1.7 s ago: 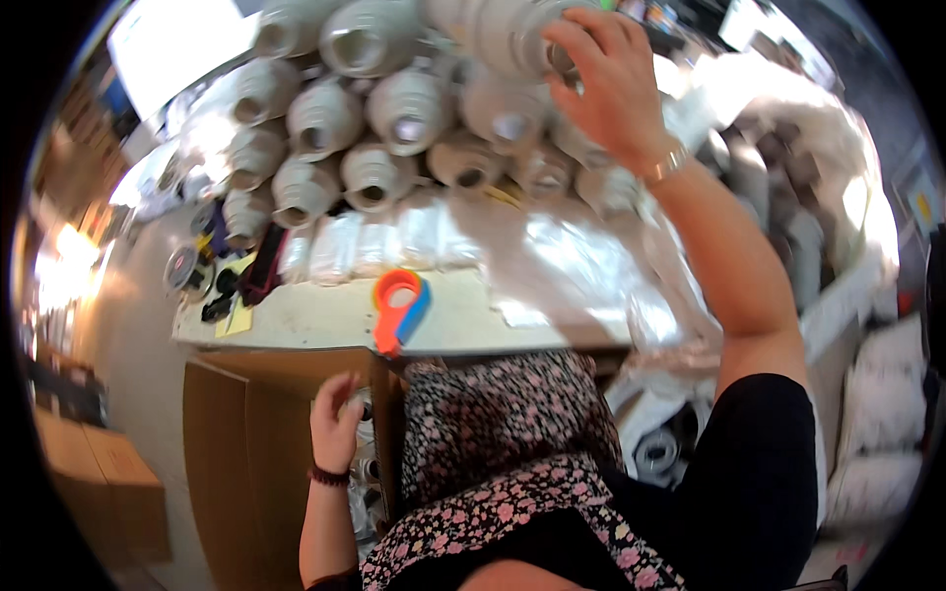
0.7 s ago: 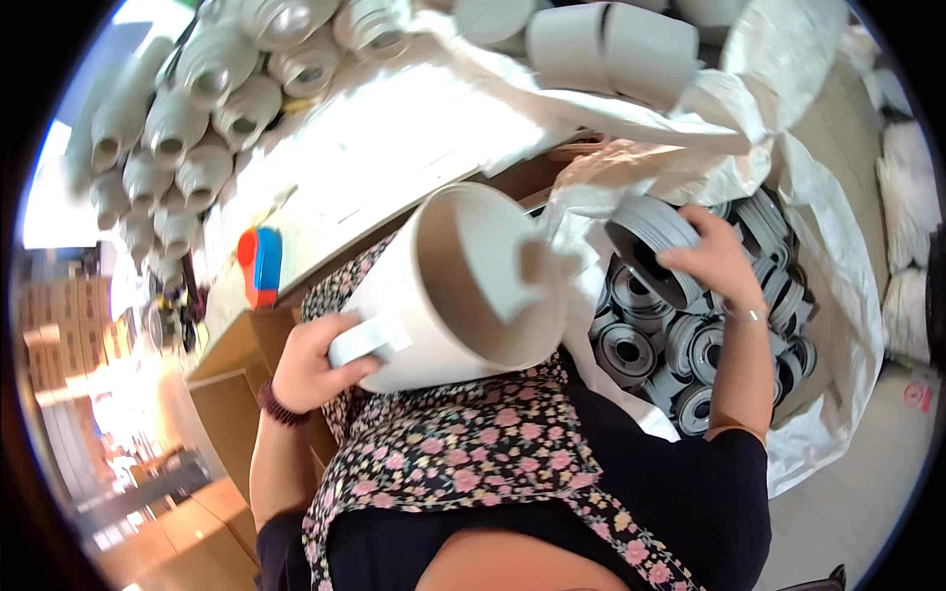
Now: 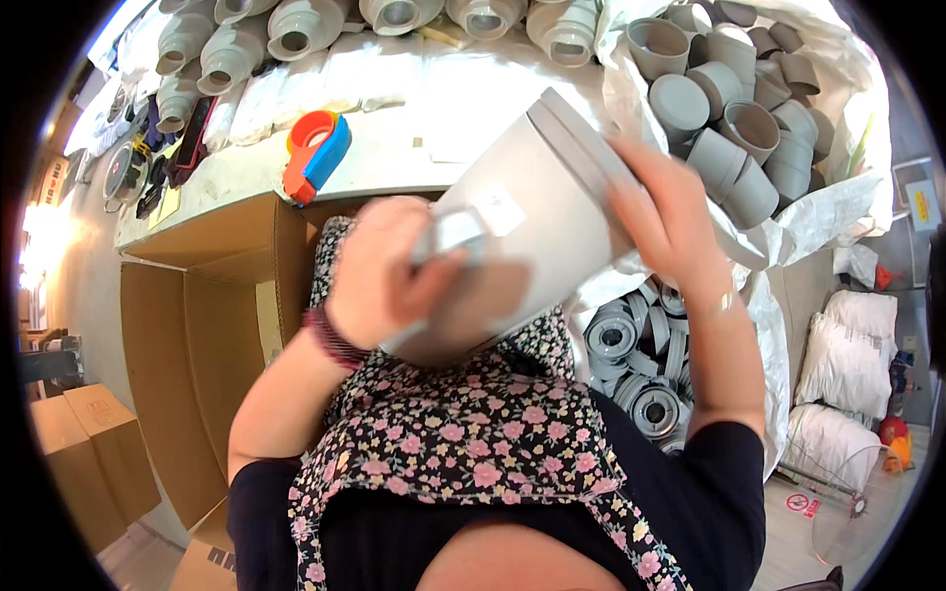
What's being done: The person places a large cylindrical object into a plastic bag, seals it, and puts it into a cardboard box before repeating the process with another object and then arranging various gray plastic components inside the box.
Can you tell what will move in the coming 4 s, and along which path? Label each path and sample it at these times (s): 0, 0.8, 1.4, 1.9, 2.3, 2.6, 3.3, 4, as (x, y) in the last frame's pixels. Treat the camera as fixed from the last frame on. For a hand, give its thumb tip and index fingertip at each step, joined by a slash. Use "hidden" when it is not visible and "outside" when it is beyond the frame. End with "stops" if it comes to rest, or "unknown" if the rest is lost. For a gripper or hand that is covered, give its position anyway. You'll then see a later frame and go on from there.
gray plastic thermos shell: (495, 236) (429, 204) (447, 197) (447, 197) (407, 246) (327, 261) (343, 224) (384, 221)
round gray thermos base cap: (591, 155) (464, 108) (467, 92) (467, 92) (408, 168) (230, 219) (256, 148) (319, 120)
clear plastic bag: hidden hidden outside (451, 106) (308, 211) (242, 262) (273, 190) (349, 206)
left hand: (462, 263)/(442, 231) (364, 222)/(351, 190) outside/(366, 4) (344, 172)/(345, 176) (397, 373)/(410, 355) (409, 371)/(416, 361) (319, 287)/(309, 258) (372, 306)/(362, 277)
right hand: (605, 211)/(603, 154) (531, 119)/(532, 97) (650, 12)/outside (565, 195)/(561, 188) (444, 277)/(474, 241) (392, 217)/(375, 173) (434, 170)/(432, 176) (518, 284)/(511, 283)

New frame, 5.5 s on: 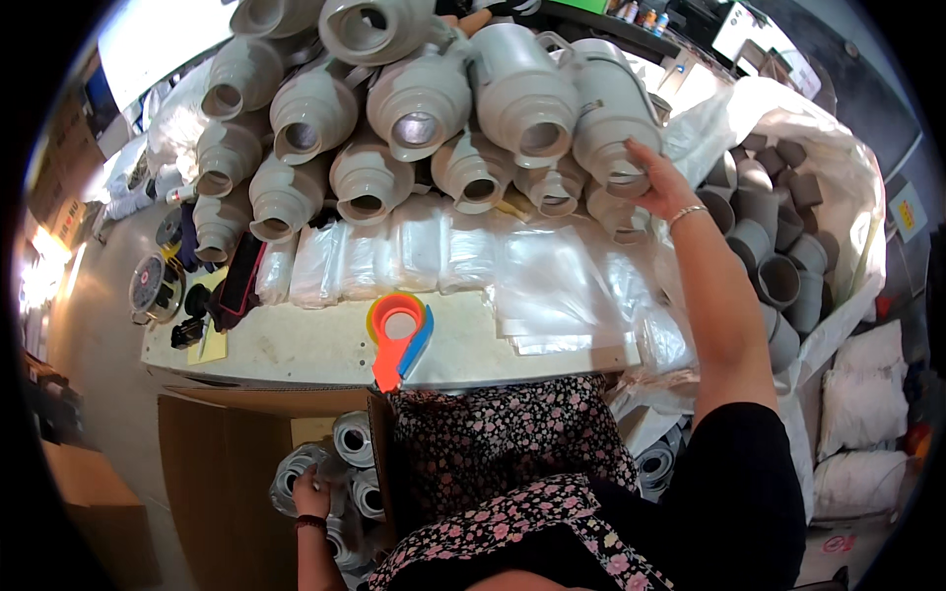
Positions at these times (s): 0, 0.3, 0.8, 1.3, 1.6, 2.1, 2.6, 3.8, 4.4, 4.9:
gray plastic thermos shell: (303, 476) hidden hidden hidden hidden (289, 458) stops
gray plastic thermos shell: (610, 115) (663, 218) (453, 339) (546, 405) (550, 431) (516, 432) (527, 393) (456, 357) stops
round gray thermos base cap: hidden hidden (651, 437) (690, 427) (630, 426) (600, 414) (587, 337) (467, 274) stops
clear plastic bag: (303, 476) hidden hidden hidden hidden (289, 459) stops
clear plastic bag: hidden hidden hidden hidden hidden hidden hidden (554, 217) (512, 174) (448, 212)
left hand: (327, 480)/(315, 464) (392, 399)/(388, 370) (480, 373)/(449, 338) (526, 442)/(512, 424) (512, 463)/(502, 442) (495, 447)/(476, 432) (501, 394)/(480, 380) (478, 323)/(471, 305) (472, 188)/(460, 196) (423, 234)/(417, 240)
right hand: (636, 138)/(644, 146) (686, 278)/(673, 256) (653, 429)/(658, 426) (709, 424)/(702, 416) (700, 410)/(700, 370) (621, 443)/(611, 363) (589, 330)/(583, 307) (581, 245)/(556, 236) (597, 192)/(579, 192) (562, 293)/(563, 287)

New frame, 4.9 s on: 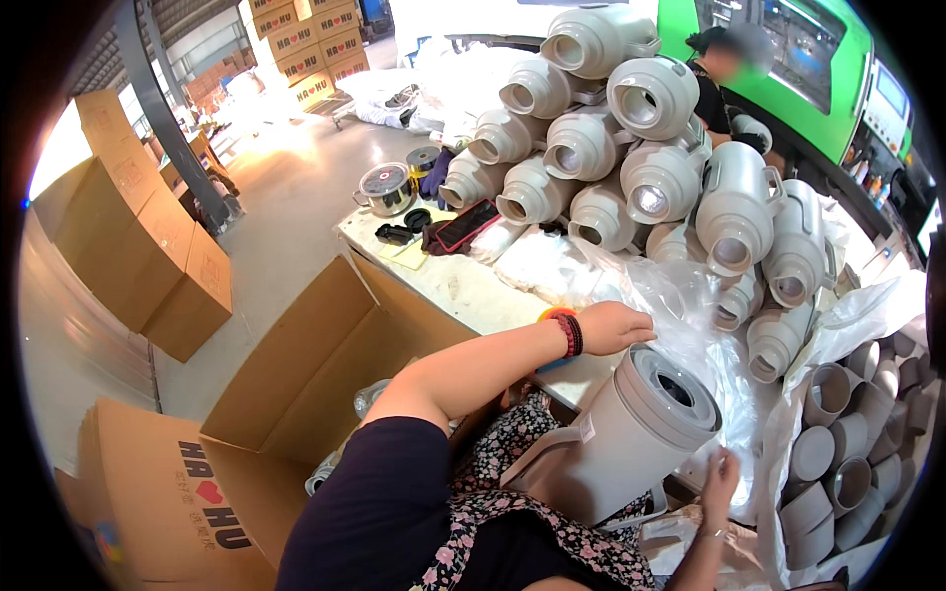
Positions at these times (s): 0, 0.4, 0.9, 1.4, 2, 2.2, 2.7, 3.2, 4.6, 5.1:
gray plastic thermos shell: (613, 451) (613, 451) (539, 481) (352, 354) (350, 365) (347, 368) (348, 380) (345, 386) hidden hidden
gray plastic thermos shell: (594, 40) (594, 40) hidden hidden hidden hidden hidden hidden outside (628, 588)
clear plastic bag: (680, 325) (666, 397) (573, 458) (360, 356) (358, 364) (357, 368) (361, 385) (362, 394) hidden hidden
left hand: (654, 332)/(644, 333) (575, 494)/(573, 489) (456, 519)/(466, 499) (369, 360)/(360, 336) (364, 358)/(354, 335) (363, 373)/(354, 350) (367, 358)/(360, 348) (374, 398)/(370, 378) outside (638, 561)/(652, 521)
right hand: (712, 456)/(716, 451) (661, 470)/(667, 461) (576, 452)/(563, 443) (488, 548)/(479, 555) outside (801, 149)/(794, 25) (783, 84)/outside (735, 503)/(736, 481) (625, 563)/(657, 531) outside

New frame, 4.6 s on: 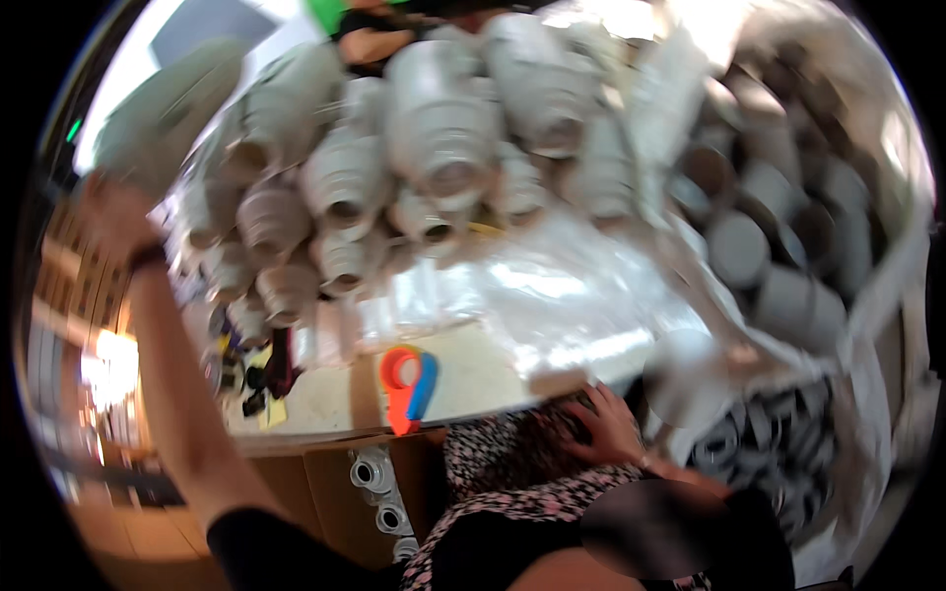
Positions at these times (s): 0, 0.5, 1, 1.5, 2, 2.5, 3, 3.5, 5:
gray plastic thermos shell: (166, 118) (635, 477) (685, 493) (653, 491) (655, 465) (650, 457) (632, 433) (572, 444) (599, 451)
round gray thermos base cap: hidden hidden (753, 456) (707, 416) (739, 403) (731, 374) (650, 308) (505, 365) (574, 377)
clear plastic bag: hidden hidden hidden hidden hidden hidden hidden (609, 256) (562, 295)
left hand: (131, 166)/(122, 160) (469, 464)/(449, 441) (580, 548)/(570, 506) (609, 529)/(590, 510) (639, 512)/(617, 502) (644, 509)/(634, 482) (562, 430)/(566, 427) (524, 501)/(518, 478) (432, 352)/(440, 350)
right hand: (568, 443)/(571, 407) (703, 460)/(704, 456) (768, 455)/(783, 441) (777, 489)/(760, 397) (750, 485)/(745, 408) (795, 323)/(738, 295) (732, 292)/(685, 269) (616, 290)/(611, 277) (669, 254)/(659, 231)

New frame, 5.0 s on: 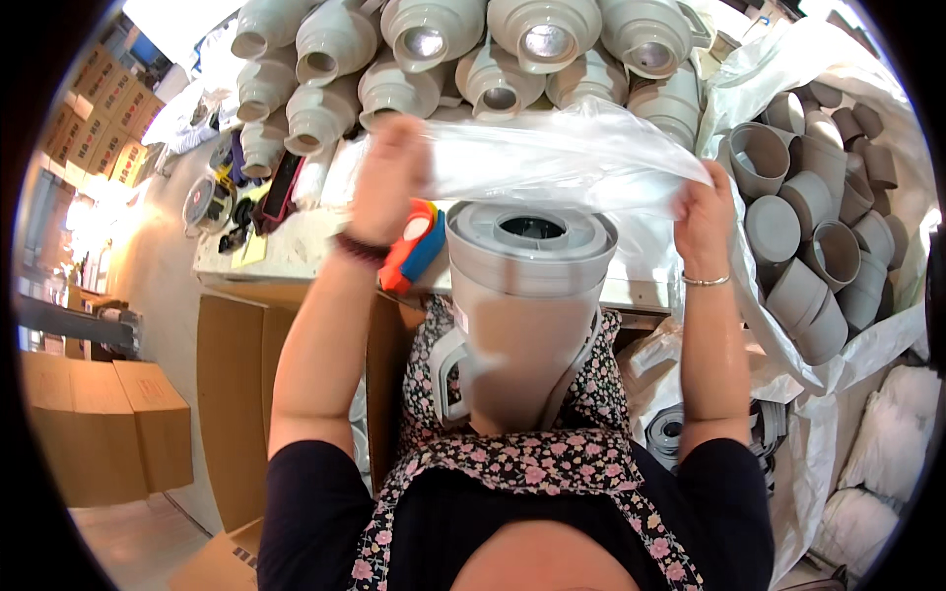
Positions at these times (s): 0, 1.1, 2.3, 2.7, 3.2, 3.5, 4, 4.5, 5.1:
gray plastic thermos shell: (525, 325) (289, 483) hidden hidden hidden hidden hidden hidden hidden
gray plastic thermos shell: hidden hidden (555, 317) (683, 343) (672, 395) (611, 371) (599, 357) (592, 351) (563, 337)
round gray thermos base cap: hidden hidden hidden (686, 469) (749, 368) (707, 334) (707, 314) (688, 294) (597, 235)
clear plastic bag: (554, 160) (265, 487) hidden hidden hidden hidden hidden hidden hidden
left hand: (418, 149)/(425, 152) (290, 498)/(269, 482) (381, 278)/(388, 234) (526, 331)/(509, 307) (587, 431)/(584, 394) (574, 390)/(561, 362) (565, 361)/(553, 340) (552, 316)/(554, 292) (466, 362)/(471, 340)
right hand: (669, 188)/(669, 169) (364, 372)/(342, 348) (604, 440)/(624, 410) (667, 468)/(682, 476) (732, 444)/(769, 378) (704, 408)/(715, 343) (776, 239)/(741, 179) (747, 271)/(725, 205) (671, 305)/(655, 338)

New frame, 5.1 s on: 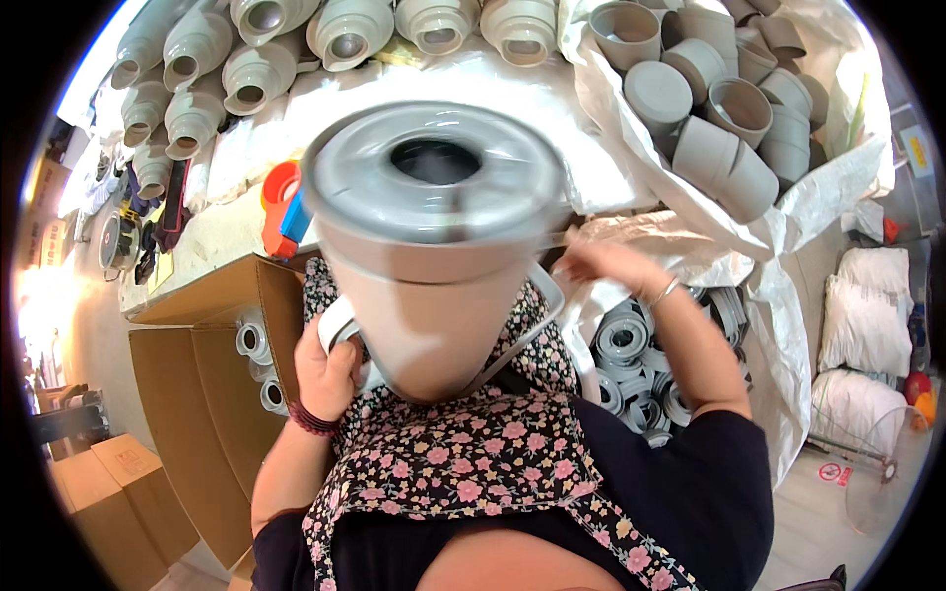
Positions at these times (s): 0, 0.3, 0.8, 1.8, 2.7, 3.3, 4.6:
gray plastic thermos shell: (436, 288) (388, 267) (368, 214) (368, 214) (349, 290) (209, 382) (244, 472)
round gray thermos base cap: (436, 174) (356, 163) (346, 110) (346, 110) (399, 126) (180, 269) hidden
clear plastic bag: hidden hidden (487, 99) (335, 37) (397, 243) (276, 291) (252, 461)
left hand: (357, 337)/(359, 314) (330, 331)/(336, 320) (243, 264)/(236, 252) (237, 57)/(249, 50) (360, 447)/(362, 442) (334, 471)/(291, 426) (274, 500)/(245, 478)
right hand: (566, 231)/(560, 269) (474, 109)/(472, 98) (505, 87)/(478, 92) (536, 10)/(498, 8) (496, 315)/(484, 292) (269, 323)/(286, 292) (263, 332)/(260, 319)

